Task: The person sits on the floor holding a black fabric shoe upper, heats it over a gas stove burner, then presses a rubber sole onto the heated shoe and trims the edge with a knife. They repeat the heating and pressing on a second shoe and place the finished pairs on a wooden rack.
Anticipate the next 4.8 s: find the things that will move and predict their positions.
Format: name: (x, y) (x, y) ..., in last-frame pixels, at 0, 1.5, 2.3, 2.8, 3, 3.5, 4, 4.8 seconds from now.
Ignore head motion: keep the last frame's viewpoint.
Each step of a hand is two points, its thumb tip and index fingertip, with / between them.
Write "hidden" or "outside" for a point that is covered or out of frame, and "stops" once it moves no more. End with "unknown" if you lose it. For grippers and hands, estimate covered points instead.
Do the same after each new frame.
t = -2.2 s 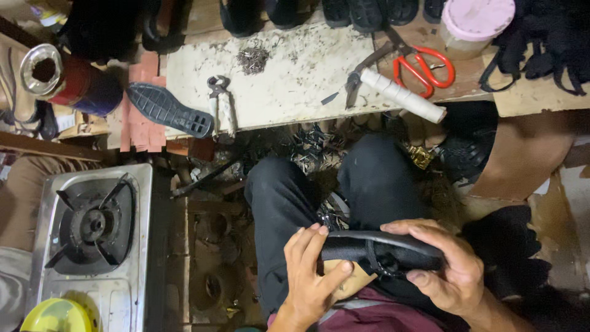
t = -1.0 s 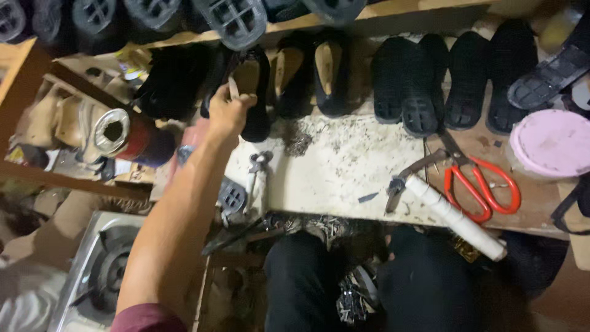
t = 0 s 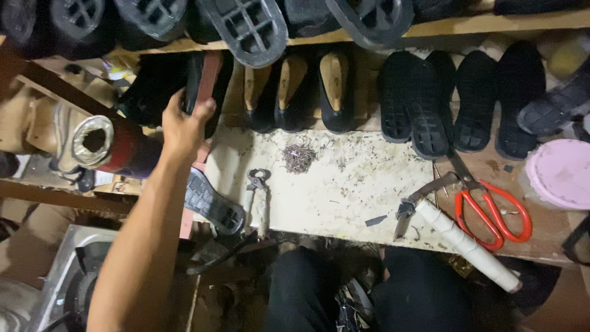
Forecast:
black shoe upper on last marked 191: (206, 88) outside outside (354, 331) outside outside outside outside
black rubber sole: (210, 201) (198, 201) outside outside outside outside outside outside
left hand: (215, 97)/(194, 82) (228, 212)/(224, 200) outside outside/(400, 291) outside/(376, 295) outside/(342, 322) outside outside

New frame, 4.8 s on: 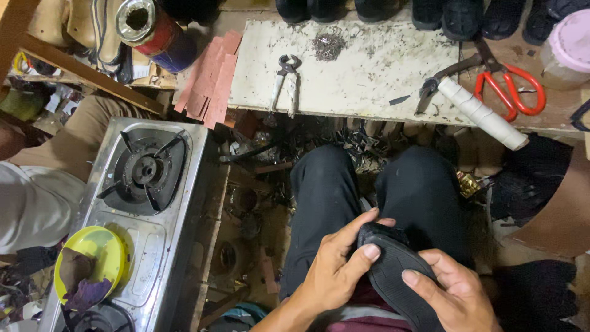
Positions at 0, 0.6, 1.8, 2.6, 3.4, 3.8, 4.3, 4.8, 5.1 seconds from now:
black shoe upper on last marked 191: (387, 254) (373, 268) (354, 282) (382, 261) (390, 234) (390, 230) (393, 230) (385, 242) (377, 257)
black rubber sole: (403, 281) (381, 294) (344, 307) (379, 297) (390, 253) (388, 251) (391, 245) (388, 269) (380, 283)
left hand: (373, 248)/(378, 214) (351, 270)/(354, 243) (317, 288)/(321, 273) (335, 284)/(333, 263) (388, 230)/(381, 210) (384, 219)/(376, 209) (387, 210)/(378, 194) (387, 260)/(386, 216) (382, 277)/(376, 238)
right hand: (410, 276)/(407, 266) (384, 297)/(385, 283) (360, 313)/(367, 309) (407, 312)/(400, 274) (411, 236)/(411, 214) (407, 235)/(410, 215) (408, 227)/(410, 211) (399, 269)/(405, 244) (389, 284)/(398, 260)

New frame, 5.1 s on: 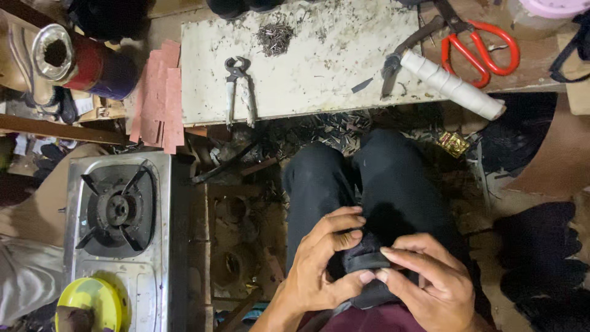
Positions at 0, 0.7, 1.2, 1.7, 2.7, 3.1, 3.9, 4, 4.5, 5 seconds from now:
black shoe upper on last marked 191: (365, 251) (377, 287) (356, 281) (354, 288) (374, 297) (373, 298) (390, 278) (392, 278) (393, 288) (391, 299)
black rubber sole: (371, 279) (373, 303) (349, 299) (349, 314) (371, 325) (369, 328) (402, 306) (405, 304) (405, 308) (404, 325)
left hand: (371, 275)/(357, 236) (398, 329)/(380, 258) (351, 303)/(348, 273) (348, 320)/(336, 290) outside/(347, 309) outside/(347, 313) (402, 308)/(400, 254) (406, 304)/(403, 253) (400, 322)/(396, 269) outside/(399, 292)
right hand: (382, 275)/(387, 250) (389, 305)/(394, 291) (364, 303)/(372, 287) (370, 315)/(366, 302) outside/(393, 321) (384, 325)/(391, 322) (410, 305)/(416, 290) (409, 302)/(417, 289) (418, 313)/(422, 267) (424, 327)/(419, 285)

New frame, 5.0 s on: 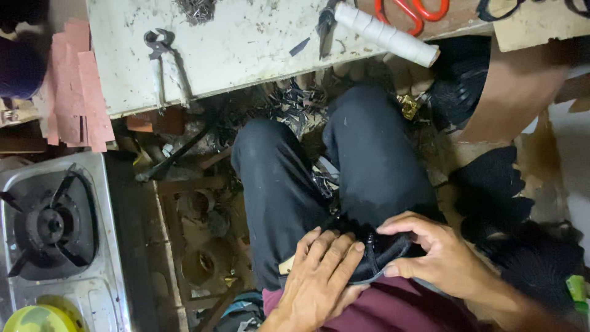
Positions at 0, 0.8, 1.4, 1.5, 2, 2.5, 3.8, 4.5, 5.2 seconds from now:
black shoe upper on last marked 191: (355, 254) (336, 215) (346, 224) (346, 223) (354, 227) (354, 207) (317, 234) (338, 221) (330, 204)
black rubber sole: (369, 275) (312, 216) (322, 219) (325, 221) (333, 226) (352, 228) (326, 227) (357, 218) (347, 188)
hammer with white wrapped handle: (378, 32) (378, 32) (378, 32) (378, 32) (378, 32) (378, 32) (363, 8) (408, 207) (410, 190)
left hand: (359, 289)/(360, 244) (289, 204)/(297, 170) (318, 217)/(303, 181) (324, 218)/(304, 184) (337, 250)/(304, 190) (342, 243)/(331, 186) (283, 205)/(282, 154) (334, 162)/(325, 149) (357, 189)/(327, 151)
right hand: (388, 272)/(379, 235) (347, 229)/(337, 180) (348, 230)/(348, 188) (349, 231)/(350, 189) (359, 240)/(363, 196) (353, 241)/(355, 183) (359, 27)/outside (380, 197)/(372, 189) (383, 181)/(384, 184)

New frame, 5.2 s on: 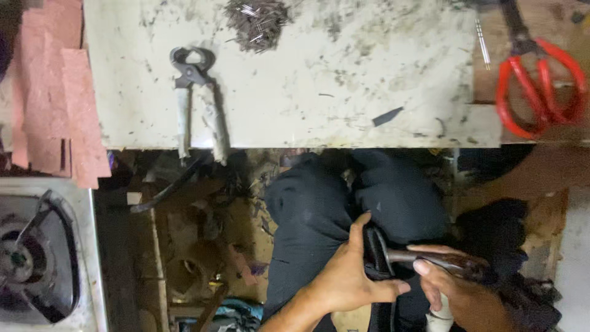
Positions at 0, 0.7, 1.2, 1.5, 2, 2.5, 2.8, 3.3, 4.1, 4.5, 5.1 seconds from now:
black shoe upper on last marked 191: (364, 290) (368, 309) outside outside outside (354, 272) (355, 270) (357, 269) (355, 269) (356, 268) (360, 288)
black rubber sole: (386, 277) (391, 311) outside outside outside (379, 278) (379, 276) (383, 274) (382, 271) (384, 272) (388, 295)
hammer with white wrapped handle: (447, 281) (453, 279) outside outside outside outside outside outside (444, 310) (433, 283) (446, 301)
left hand: (403, 292)/(363, 214) (405, 303)/(383, 228) outside outside outside (340, 263)/(388, 271) (344, 268)/(378, 274) (347, 275)/(365, 261) (352, 280)/(363, 258) (352, 282)/(363, 258) (363, 245)/(362, 227)
right hand: (416, 259)/(412, 255) (432, 266)/(415, 255) outside outside outside/(476, 314) outside outside outside/(408, 322) (405, 294)/(401, 280) (405, 256)/(411, 282) (423, 274)/(423, 288)

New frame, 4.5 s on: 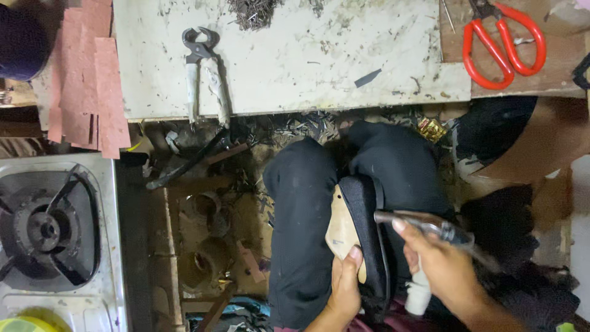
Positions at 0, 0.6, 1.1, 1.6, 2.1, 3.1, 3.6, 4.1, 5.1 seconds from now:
black shoe upper on last marked 191: (357, 240) (359, 252) (358, 245) (360, 249) (362, 247) (379, 321) outside (352, 265) (362, 245)
black rubber sole: (383, 242) (387, 257) (384, 244) (386, 246) (388, 246) (417, 331) outside (377, 254) (384, 239)
hammer with white wrapped handle: (433, 251) (448, 269) (454, 261) (460, 261) (478, 242) outside outside outside (464, 288)
left hand: (353, 251)/(364, 232) (360, 209)/(358, 194) (368, 206)/(359, 200) (372, 220)/(367, 207) (372, 227)/(369, 211) outside/(387, 299) outside/(384, 305) (318, 260)/(363, 260) (369, 263)/(364, 233)
right hand: (404, 227)/(412, 253) (423, 243)/(425, 260) (409, 249)/(407, 236) (415, 252)/(416, 239) (426, 245)/(418, 235) outside/(440, 305) outside/(439, 291) outside (423, 290)/(417, 279)

